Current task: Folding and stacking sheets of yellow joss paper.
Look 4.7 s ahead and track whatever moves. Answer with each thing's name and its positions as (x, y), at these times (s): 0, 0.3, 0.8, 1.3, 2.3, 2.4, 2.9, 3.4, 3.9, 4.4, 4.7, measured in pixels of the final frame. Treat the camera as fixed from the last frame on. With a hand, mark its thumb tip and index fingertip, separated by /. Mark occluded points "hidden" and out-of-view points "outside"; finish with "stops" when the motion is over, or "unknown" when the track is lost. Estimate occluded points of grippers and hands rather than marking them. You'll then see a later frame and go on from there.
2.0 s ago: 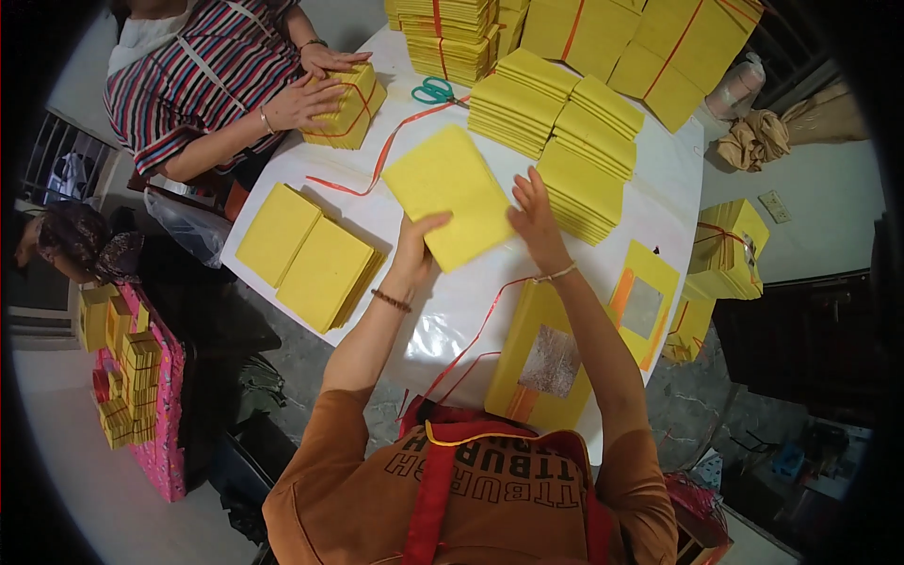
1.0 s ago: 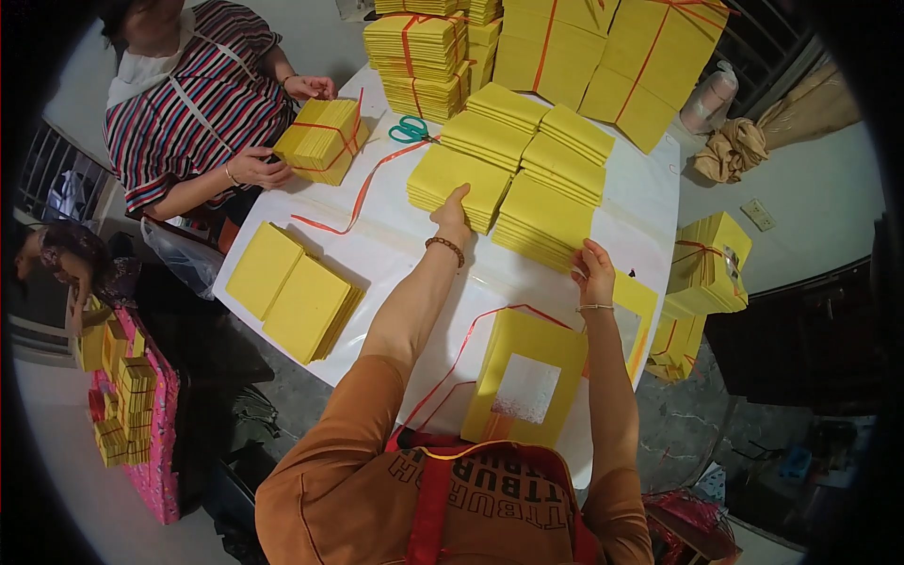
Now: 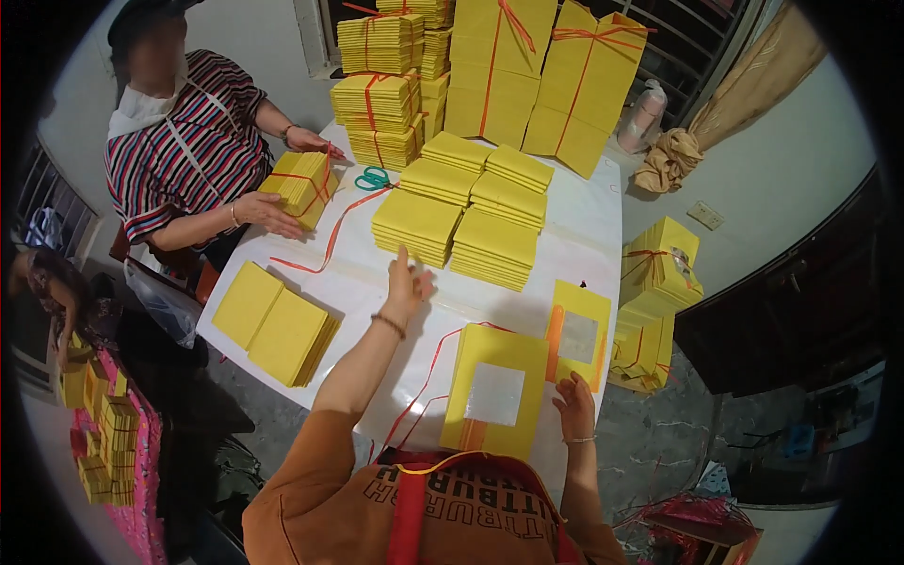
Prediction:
left hand: (405, 246)/(413, 256) (433, 357)/(430, 337) (462, 387)/(454, 371) (461, 392)/(455, 374) (449, 423)/(445, 391) (451, 430)/(449, 396) (450, 440)/(461, 429) (455, 431)/(452, 425) (453, 420)/(451, 418) (455, 418)/(469, 402) (443, 415)/(466, 414)
right hand: (580, 383)/(571, 373) (555, 399)/(540, 389) (541, 396)/(531, 384) (534, 395)/(530, 382) (522, 435)/(531, 411) (517, 439)/(524, 416) (513, 439)/(514, 427) (527, 431)/(517, 423) (520, 438)/(517, 423) (523, 426)/(521, 417) (523, 435)/(525, 417)

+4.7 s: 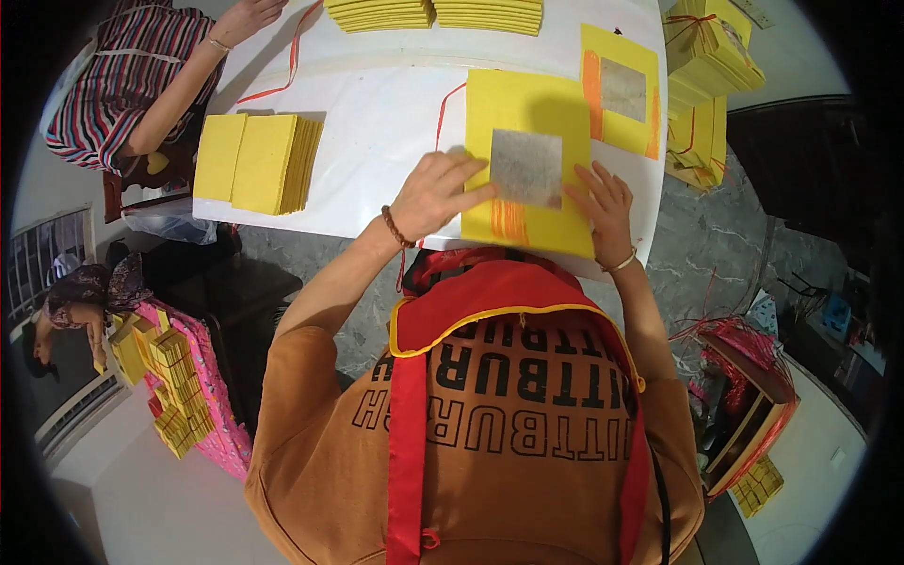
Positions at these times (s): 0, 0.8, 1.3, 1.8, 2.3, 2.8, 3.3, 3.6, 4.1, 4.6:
bunch of yellow joss paper sheets: (527, 167) (528, 169) (526, 164) (524, 165) (527, 163) (529, 165) (531, 151) (390, 110) (395, 119) (390, 119)
left hand: (463, 193)/(491, 185) (480, 162)/(473, 178) (476, 155)/(472, 160) (545, 203)/(560, 163) (516, 171)/(526, 135) (518, 215)/(532, 175) (519, 176)/(542, 149) (386, 130)/(393, 101) (410, 149)/(399, 118) (460, 173)/(467, 151)
right hand: (572, 211)/(571, 185) (569, 190)/(581, 167) (568, 184)/(578, 164) (562, 191)/(577, 169) (506, 232)/(524, 186) (548, 224)/(569, 182) (600, 198)/(607, 165) (605, 201)/(607, 175) (591, 204)/(594, 184) (557, 209)/(557, 188)

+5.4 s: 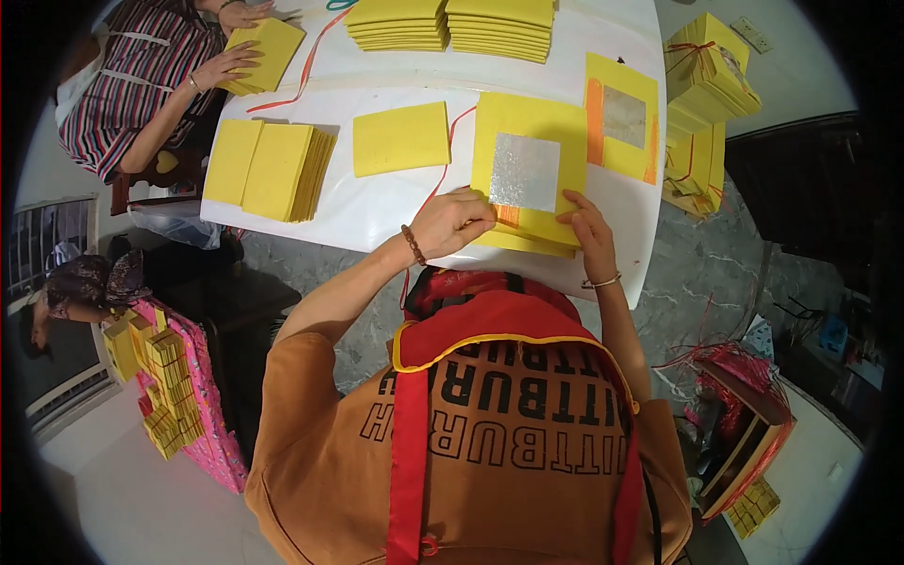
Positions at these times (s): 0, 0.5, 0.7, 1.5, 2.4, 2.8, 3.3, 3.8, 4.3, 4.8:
left hand: (488, 225)/(485, 224) (488, 217)/(486, 219) (488, 218)/(487, 218) (488, 231)/(498, 209) (488, 181)/(487, 177) (484, 176)/(485, 180) (481, 179)/(471, 173) (533, 200)/(535, 157) (534, 216)/(541, 172) (525, 219)/(539, 186)
right hand: (571, 219)/(559, 218) (587, 221)/(562, 215) (600, 223)/(561, 211) (564, 232)/(563, 215) (561, 204)/(578, 180) (557, 201)/(568, 181) (557, 191)/(568, 176) (556, 191)/(568, 176) (524, 228)/(544, 190) (547, 210)/(560, 178)

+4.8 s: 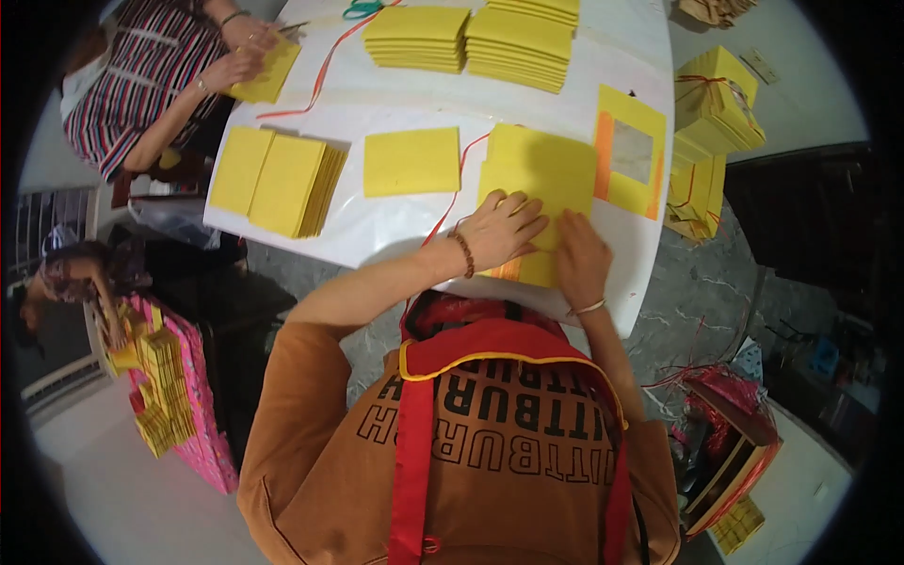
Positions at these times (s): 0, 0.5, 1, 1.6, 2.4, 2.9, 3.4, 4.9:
bunch of yellow joss paper sheets: (534, 208) (530, 204) (413, 160) stops
left hand: (528, 251)/(544, 220) (534, 236)/(549, 213) (413, 182)/(430, 154) (413, 186)/(429, 159) (426, 174)/(429, 154) (489, 280)/(514, 246) (496, 260)/(491, 256) (477, 256)/(499, 218)
right hand: (550, 243)/(564, 211) (582, 209)/(601, 179) (611, 227)/(621, 209) (601, 233)/(601, 218) (575, 252)/(587, 228) (563, 265)/(566, 252) (565, 258)/(566, 253) (559, 266)/(574, 234)

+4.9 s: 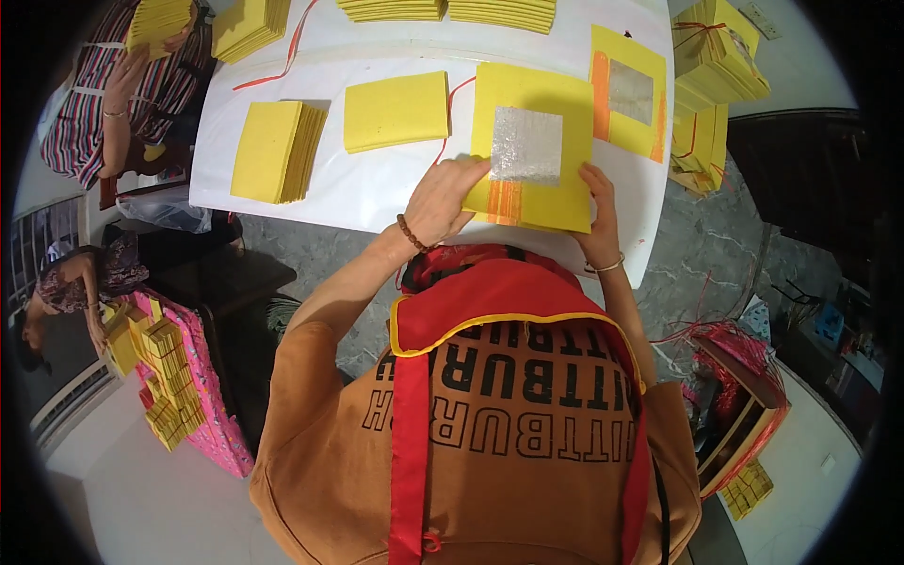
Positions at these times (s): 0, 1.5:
left hand: (472, 204)/(493, 161) (472, 115)/(474, 82)
right hand: (562, 211)/(576, 176) (591, 183)/(590, 166)

